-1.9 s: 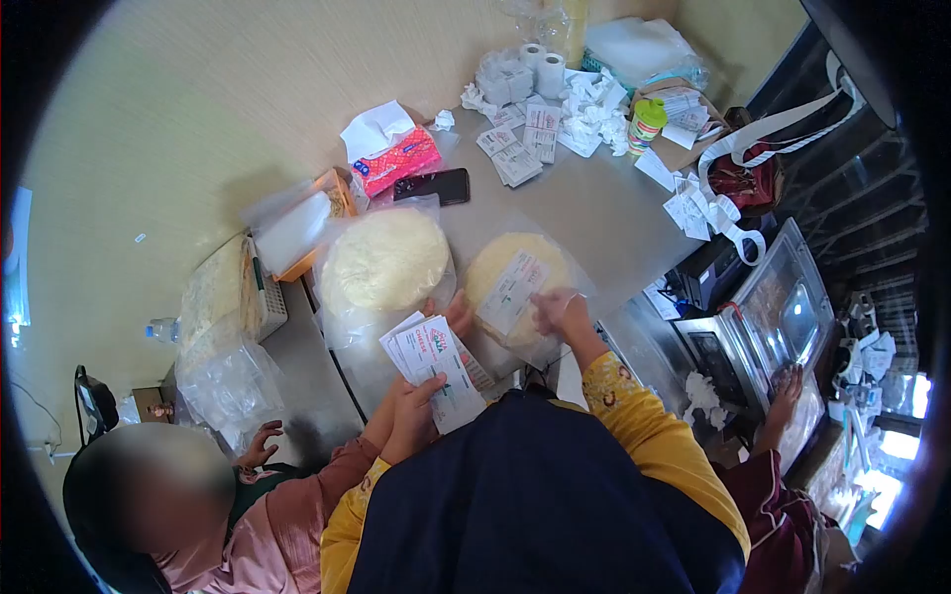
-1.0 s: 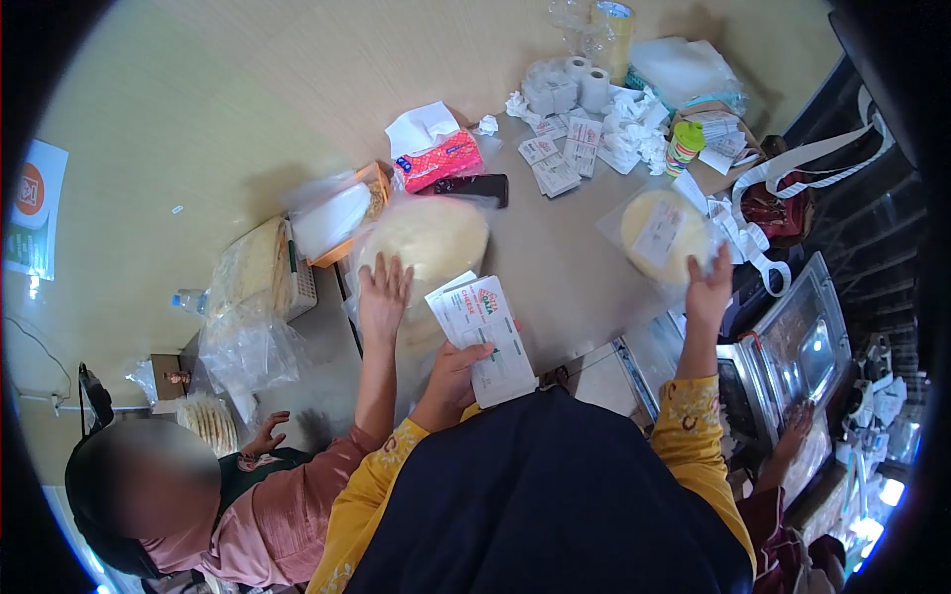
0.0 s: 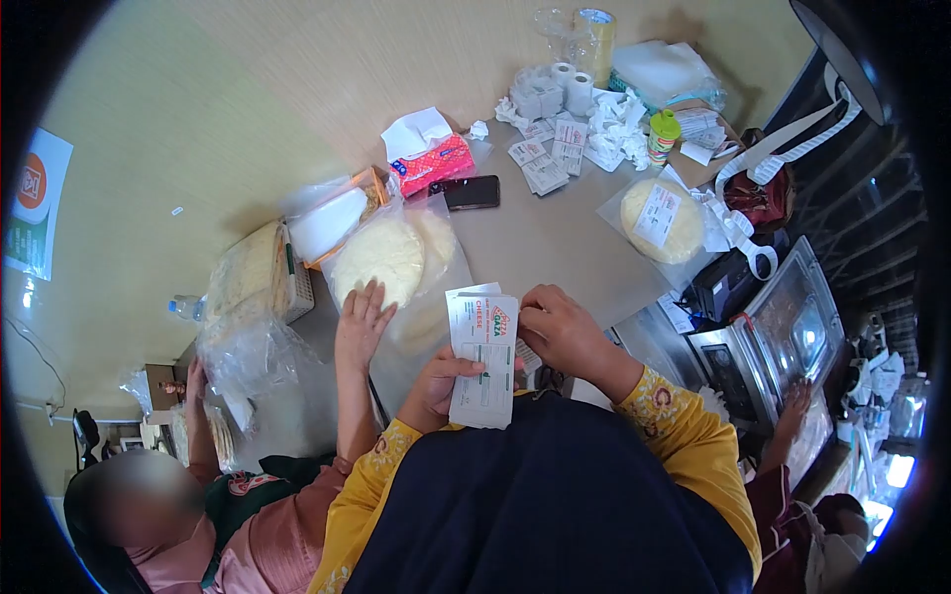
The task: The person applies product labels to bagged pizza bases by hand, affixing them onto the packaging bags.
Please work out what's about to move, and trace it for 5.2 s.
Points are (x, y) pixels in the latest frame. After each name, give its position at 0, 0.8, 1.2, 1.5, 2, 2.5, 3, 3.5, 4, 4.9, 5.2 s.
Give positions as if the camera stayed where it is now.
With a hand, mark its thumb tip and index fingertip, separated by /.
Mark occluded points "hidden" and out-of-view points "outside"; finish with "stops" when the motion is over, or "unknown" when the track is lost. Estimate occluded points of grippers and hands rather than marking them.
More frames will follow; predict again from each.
stack of white product labels: (483, 353) (469, 328) (447, 356) (418, 383) (417, 385) (436, 365) (458, 363) (452, 365) (474, 379) (471, 353) (478, 349)
bagged round pizza base: (377, 264) (377, 264) (377, 264) (413, 244) (433, 228) (544, 273) (559, 274) stops
left hand: (485, 370)/(504, 335) (440, 324)/(483, 310) (413, 347)/(448, 332) (387, 374)/(422, 361) (385, 380)/(418, 363) (406, 354)/(441, 337) (454, 357)/(468, 338) (458, 368)/(464, 352) (476, 389)/(489, 362) (492, 373)/(495, 351) (496, 377)/(499, 351)
right hand: (524, 333)/(524, 324) (473, 346)/(476, 343) (466, 318)/(488, 299) (482, 233)/(496, 233) (489, 227)/(489, 230) (592, 302)/(595, 304) (502, 359)/(508, 347) (481, 381)/(488, 360) (499, 381)/(501, 372) (539, 388)/(540, 385) (543, 384)/(545, 380)

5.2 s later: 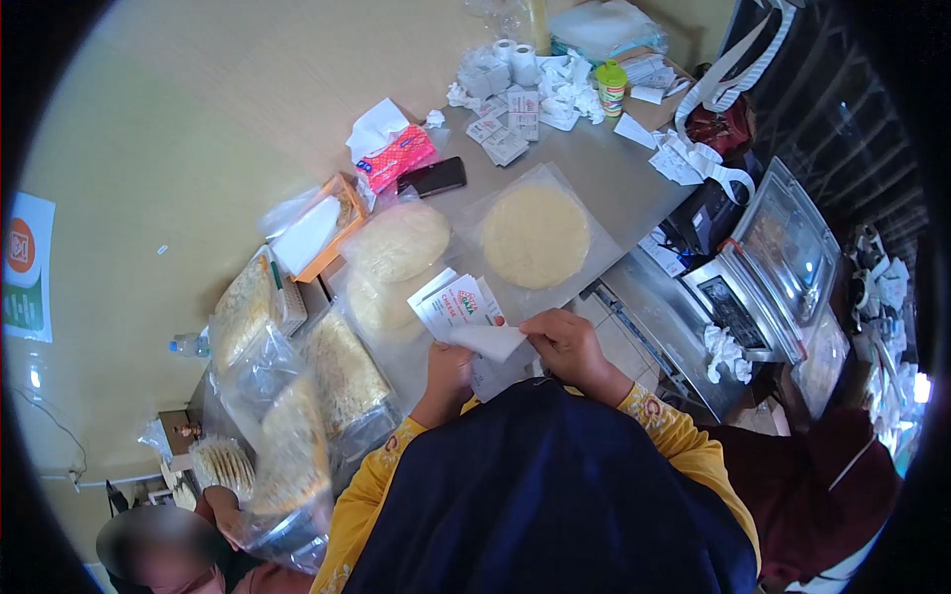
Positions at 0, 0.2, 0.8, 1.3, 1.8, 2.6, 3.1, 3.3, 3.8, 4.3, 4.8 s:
stack of white product labels: (462, 312) (461, 331) (455, 329) (448, 328) (447, 321) (506, 290) (541, 305) (566, 335) (547, 359) (618, 330) (686, 279)
bagged round pizza base: (535, 235) (535, 235) (535, 235) (535, 235) (533, 228) (620, 178) stops
single white product label: (490, 343) (560, 323) (573, 285) (529, 236) (527, 234) (622, 173) stops
left hand: (484, 336)/(483, 310) (476, 338)/(474, 312) (468, 336)/(467, 312) (463, 336)/(459, 317) (454, 325)/(450, 309) (494, 279)/(520, 266) (540, 287)/(563, 287) (582, 315)/(601, 316) (560, 338)/(583, 337) (598, 293)/(635, 298) (670, 264)/(699, 273)
right hand: (532, 334)/(533, 328) (576, 326)/(579, 322) (585, 295)/(590, 293) (537, 235)/(537, 242) (568, 237)/(553, 234) (542, 275)/(544, 266) (611, 332)/(606, 319) (619, 378)/(623, 371) (591, 404)/(597, 398) (662, 357)/(665, 355) (691, 302)/(691, 299)

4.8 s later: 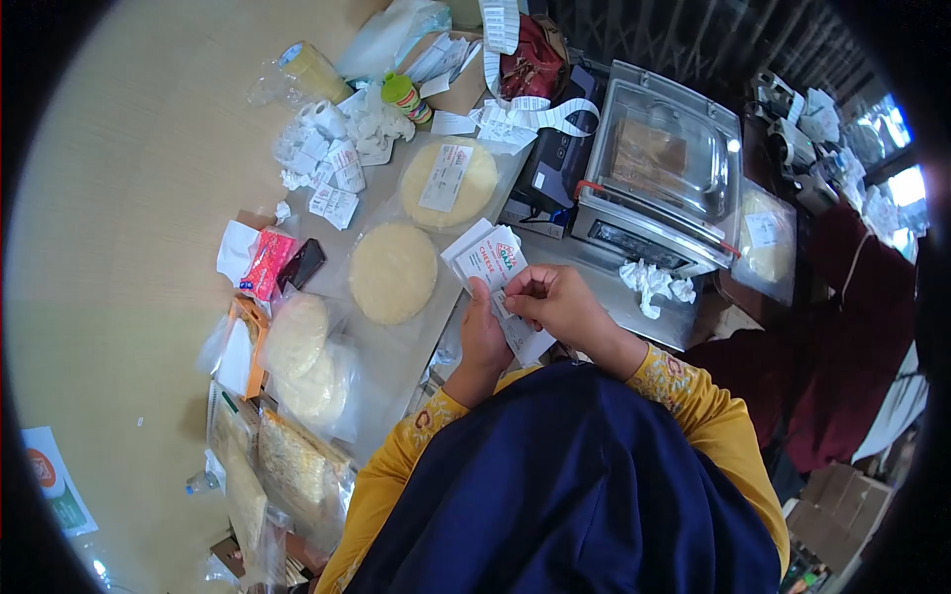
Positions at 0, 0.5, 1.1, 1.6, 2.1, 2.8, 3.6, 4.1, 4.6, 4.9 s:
stack of white product labels: (495, 282) (471, 297) (402, 342) (435, 347) (383, 326) (365, 359) (349, 386) (335, 399) (328, 398) (334, 391)
single white product label: hidden hidden hidden hidden hidden (412, 355) (429, 295) (391, 272) (373, 279) (380, 276)
left hand: (465, 279)/(515, 263) (452, 297)/(478, 281) (397, 341)/(420, 338) (425, 332)/(450, 323) (396, 359)/(404, 336) (380, 369)/(379, 351) (356, 386)/(356, 372) (340, 399)/(339, 384) (332, 398)/(333, 383) (338, 389)/(338, 374)
right hand: (509, 304)/(511, 299) (492, 297)/(500, 280) (429, 351)/(438, 341) (451, 365)/(465, 362) (433, 337)/(435, 334) (415, 349)/(427, 351) (440, 292)/(444, 294) (397, 266)/(402, 268) (408, 298)/(403, 285) (405, 288)/(403, 279)

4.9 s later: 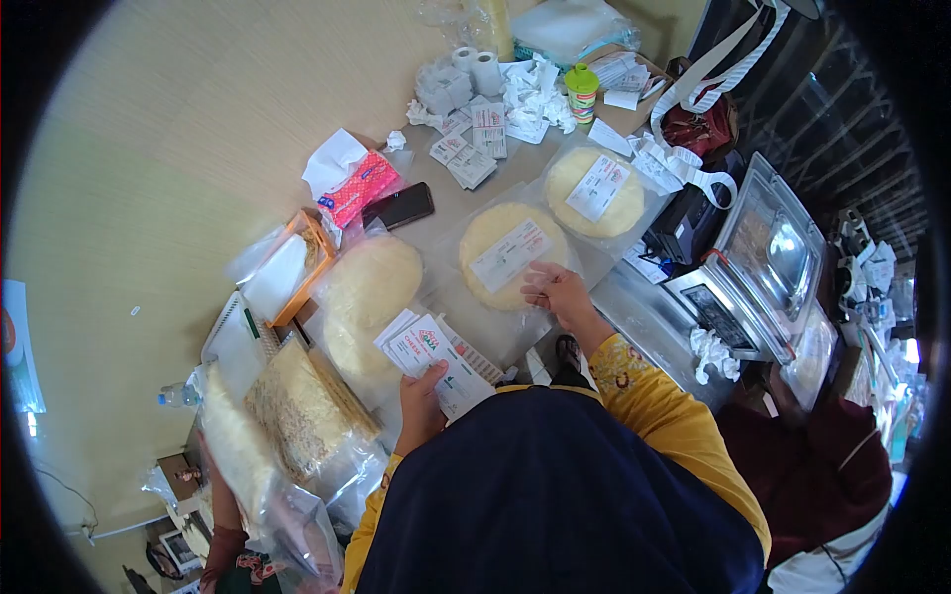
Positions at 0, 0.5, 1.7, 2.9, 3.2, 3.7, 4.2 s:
stack of white product labels: (434, 364) (448, 367) (544, 283) (522, 294) (526, 297) (529, 300) (554, 288)
bagged round pizza base: (514, 257) (511, 255) (598, 192) stops
single white product label: (510, 255) (500, 251) (599, 187) stops
left hand: (443, 364)/(442, 345) (457, 367)/(451, 351) (557, 284)/(557, 263) (550, 303)/(535, 270) (552, 302)/(538, 271) (553, 304)/(542, 277) (583, 321)/(557, 272)
right hand: (534, 279)/(531, 268) (510, 265)/(511, 266) (613, 277)/(617, 259) (573, 315)/(565, 300) (579, 310)/(567, 297) (579, 314)/(567, 299) (585, 304)/(581, 283)

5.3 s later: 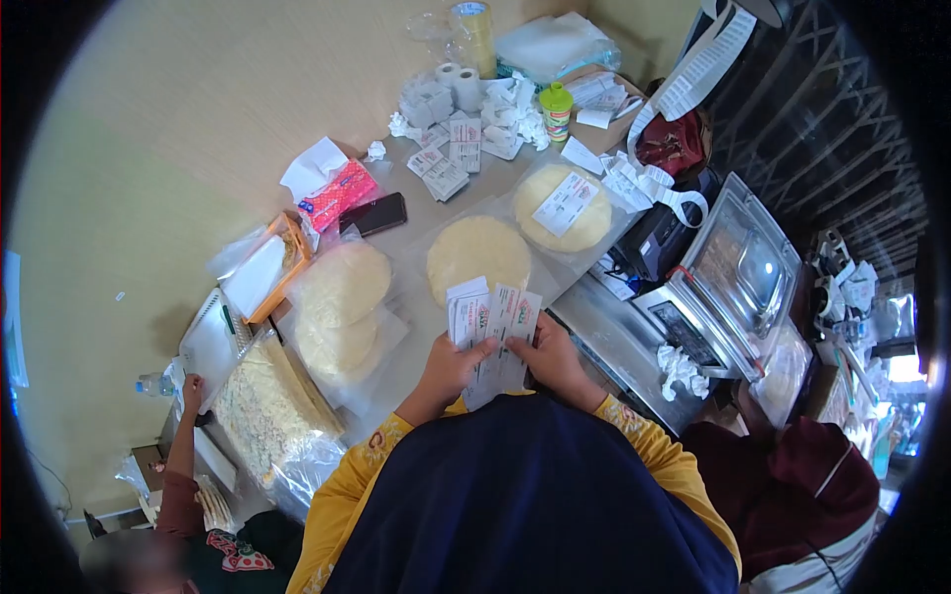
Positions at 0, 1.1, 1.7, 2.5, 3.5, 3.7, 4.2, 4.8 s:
stack of white product labels: (478, 330) (393, 377) (396, 378) (414, 371) (449, 356) (447, 349) (433, 358) (400, 388)
bagged round pizza base: (478, 261) (478, 261) (478, 261) (490, 265) (574, 201) stops
single white product label: (519, 330) (510, 322) (475, 265) (464, 261) (569, 194) stops
left hand: (492, 343)/(492, 324) (401, 375)/(403, 361) (405, 377)/(405, 363) (423, 371)/(420, 360) (457, 356)/(454, 345) (453, 352)/(449, 334) (425, 349)/(445, 326) (387, 374)/(421, 357)
right hand: (510, 341)/(511, 317) (519, 319)/(519, 321) (488, 264)/(484, 264) (488, 243)/(476, 247) (610, 209)/(604, 215) (609, 215)/(608, 228) (468, 336)/(467, 324) (441, 358)/(438, 351)

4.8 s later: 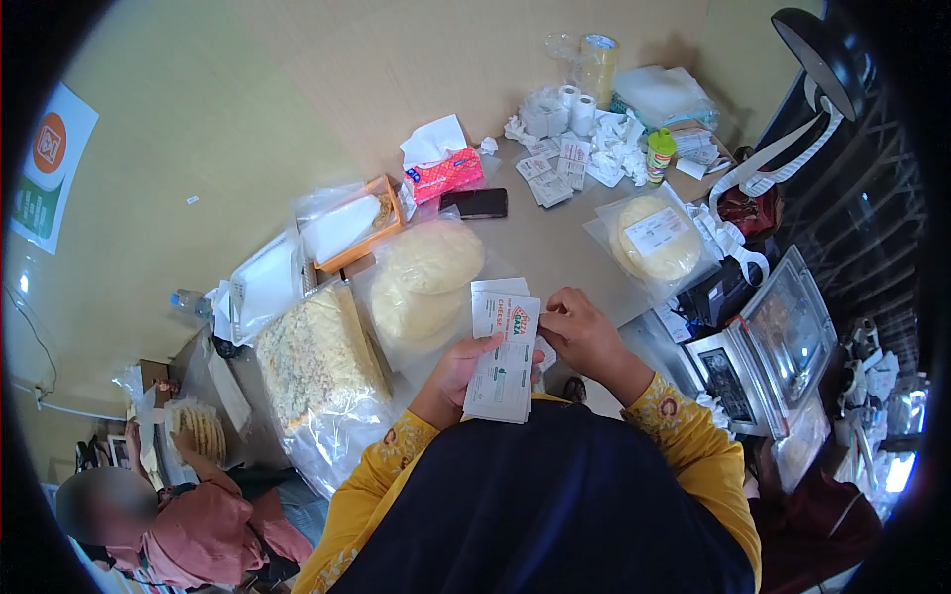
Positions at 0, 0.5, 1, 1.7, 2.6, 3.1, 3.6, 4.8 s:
stack of white product labels: (502, 352) (462, 341) (450, 327) (410, 372) (481, 337) (458, 348) (472, 355) (482, 359)
bagged round pizza base: (435, 258) (435, 258) (435, 258) (440, 256) (554, 266) stops
left hand: (499, 333)/(528, 329) (427, 316)/(476, 311) (426, 328)/(468, 319) (378, 366)/(407, 351) (480, 333)/(494, 319) (469, 354)/(472, 335) (480, 365)/(486, 345) (492, 371)/(493, 349)
right hand: (546, 333)/(547, 325) (495, 343)/(496, 338) (450, 358)/(462, 350) (498, 266)/(499, 271) (510, 356)/(516, 343) (488, 364)/(496, 346) (500, 363)/(501, 347) (504, 360)/(511, 343)

